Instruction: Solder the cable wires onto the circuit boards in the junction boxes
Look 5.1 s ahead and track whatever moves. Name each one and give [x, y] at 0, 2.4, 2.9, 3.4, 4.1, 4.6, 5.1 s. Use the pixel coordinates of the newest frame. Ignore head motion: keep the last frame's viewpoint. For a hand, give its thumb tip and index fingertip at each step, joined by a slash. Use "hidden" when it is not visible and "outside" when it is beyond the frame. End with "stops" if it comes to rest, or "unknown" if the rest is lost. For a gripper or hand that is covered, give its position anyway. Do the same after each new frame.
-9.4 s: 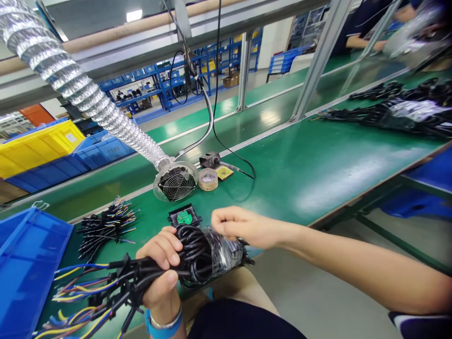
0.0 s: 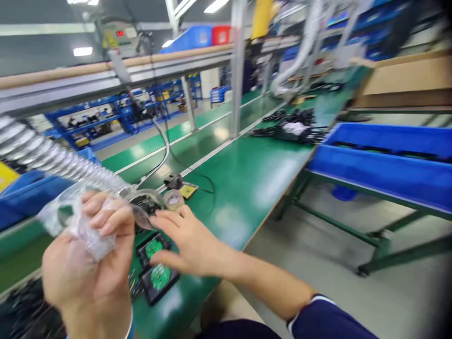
clear plastic wrap: [81, 218] [31, 247] stops
soldering iron: [189, 185] hidden hidden [202, 219] [177, 242] [177, 242] [179, 246]
short black cable with colored wires: hidden hidden hidden outside [145, 260] [146, 260] [123, 266]
left hand: [62, 229]/[57, 207] outside outside [7, 280]/[10, 279] [159, 257]/[162, 262] [155, 251]/[158, 261] [138, 247]/[138, 256]

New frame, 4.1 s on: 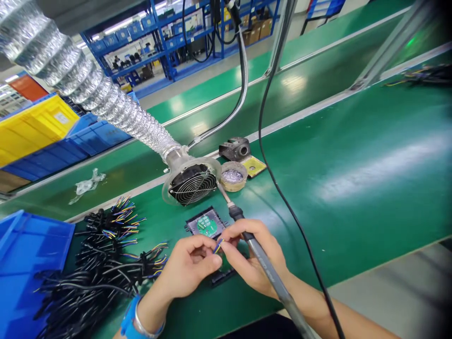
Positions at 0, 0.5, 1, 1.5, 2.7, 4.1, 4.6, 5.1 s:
soldering iron: [258, 250] [257, 250] [265, 262] [266, 214] [250, 215] [257, 211] [258, 212] [255, 222]
short black cable with colored wires: [201, 250] [203, 252] [177, 253] [163, 239] [169, 232] [169, 228] stops
left hand: [223, 256]/[220, 255] [218, 248]/[216, 253] [197, 237]/[193, 242] [196, 219]/[199, 224] [200, 219]/[202, 219] [202, 218]/[206, 219] stops
right hand: [226, 243]/[230, 235] [225, 243]/[229, 227] [228, 247]/[230, 245] [244, 216]/[231, 206] [237, 217]/[222, 209] [241, 217]/[228, 209] [240, 217]/[228, 209] [242, 221]/[227, 213]

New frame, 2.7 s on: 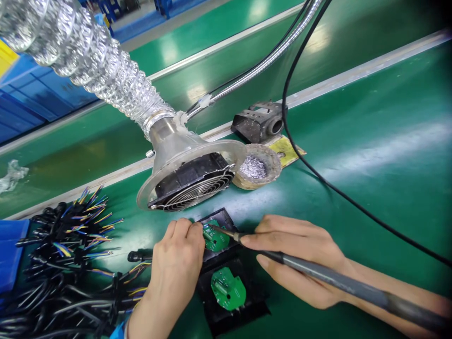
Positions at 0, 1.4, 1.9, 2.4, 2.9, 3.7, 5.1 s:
soldering iron: [300, 266] [316, 259] [316, 258] [313, 284] [311, 297] [299, 315] [285, 301]
short black cable with colored wires: [150, 255] [149, 250] [151, 248] [151, 253] [152, 256] [151, 256] [154, 264]
left hand: [196, 232]/[199, 230] [200, 232]/[206, 232] [201, 233]/[208, 231] [200, 231]/[209, 230] [207, 236]/[212, 235] [205, 235]/[213, 234] [209, 243]/[213, 245]
right hand: [264, 250]/[241, 244] [271, 252]/[252, 242] [270, 250]/[251, 240] [275, 263]/[252, 252] [276, 273]/[253, 261] [276, 289]/[258, 280] [255, 261]/[240, 249]

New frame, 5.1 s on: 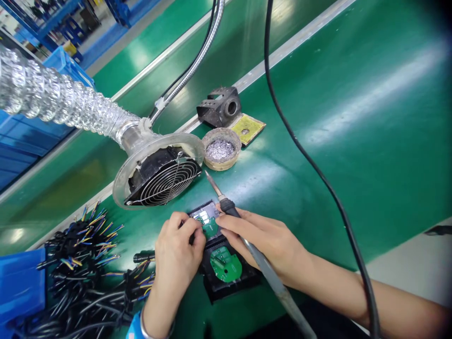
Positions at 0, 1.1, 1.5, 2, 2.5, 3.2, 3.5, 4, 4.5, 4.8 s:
soldering iron: [254, 254] [278, 246] [271, 278] [257, 272] [245, 266] [307, 306] [322, 317] outside [341, 303] [327, 294]
short black cable with colored wires: hidden hidden hidden hidden [52, 260] [209, 301] [213, 303] [186, 296] [163, 286] [163, 287]
left hand: [197, 227]/[201, 228] [196, 226]/[201, 229] [196, 227]/[200, 230] [198, 247]/[196, 240] [47, 262]/[56, 257] [237, 292]/[234, 291] [241, 297]/[240, 293] [212, 269]/[209, 268] [209, 260]/[214, 255] [210, 261]/[215, 254]
right hand: [232, 230]/[214, 223] [247, 239]/[226, 233] [250, 257]/[230, 254] unknown

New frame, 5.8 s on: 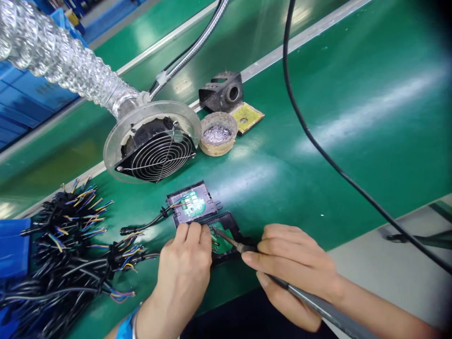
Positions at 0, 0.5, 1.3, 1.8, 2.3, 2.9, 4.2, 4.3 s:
soldering iron: [286, 285] [291, 283] [296, 283] [303, 264] [275, 253] [269, 259] [267, 256] [267, 255]
left hand: [196, 238]/[204, 229] [199, 236]/[204, 235] [198, 237]/[208, 227] [198, 237]/[209, 225] [208, 236]/[213, 226] [203, 235]/[214, 233] [209, 238]/[215, 240] [211, 239]/[215, 238]
right hand: [264, 266]/[242, 266] [265, 264]/[245, 264] [270, 261]/[249, 262] [272, 247]/[262, 236] [245, 227]/[236, 219] [243, 234]/[232, 222] [242, 238]/[231, 221] [244, 234]/[231, 219]

